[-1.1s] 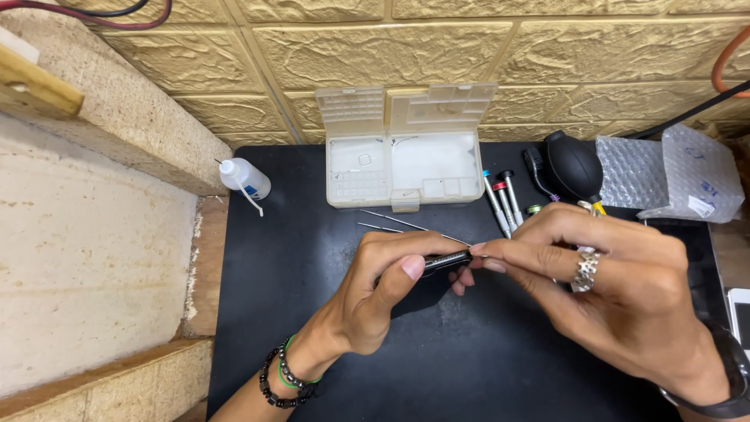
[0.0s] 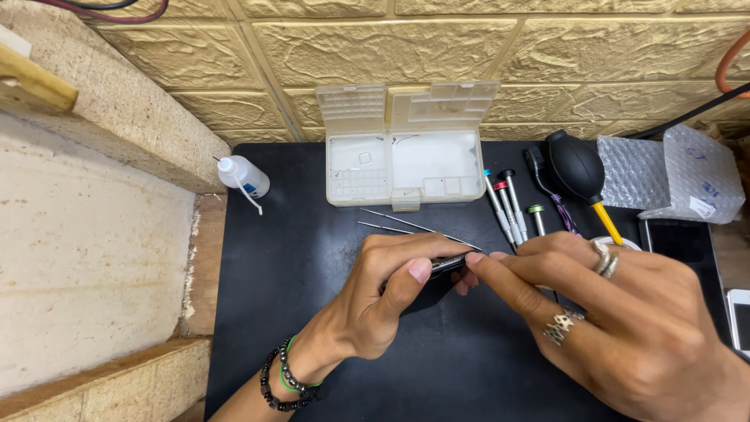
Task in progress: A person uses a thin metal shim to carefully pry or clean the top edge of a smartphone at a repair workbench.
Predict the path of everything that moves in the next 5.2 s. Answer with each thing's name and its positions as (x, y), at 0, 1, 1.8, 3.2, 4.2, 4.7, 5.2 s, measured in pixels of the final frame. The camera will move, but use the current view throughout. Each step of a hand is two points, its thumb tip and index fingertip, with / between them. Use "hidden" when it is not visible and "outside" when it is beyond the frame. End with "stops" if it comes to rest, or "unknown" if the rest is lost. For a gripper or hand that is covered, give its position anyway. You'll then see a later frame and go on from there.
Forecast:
left hand: (426, 261)/(480, 269) (430, 264)/(481, 277) (432, 258)/(483, 266) (422, 255)/(476, 267) (414, 245)/(472, 262) (418, 254)/(471, 269) (410, 245)/(463, 272)
right hand: (510, 277)/(483, 256) (512, 296)/(480, 267) (491, 266)/(484, 250) (489, 263)/(481, 244) (489, 253)/(481, 240) (488, 258)/(471, 243) (478, 260)/(467, 248)

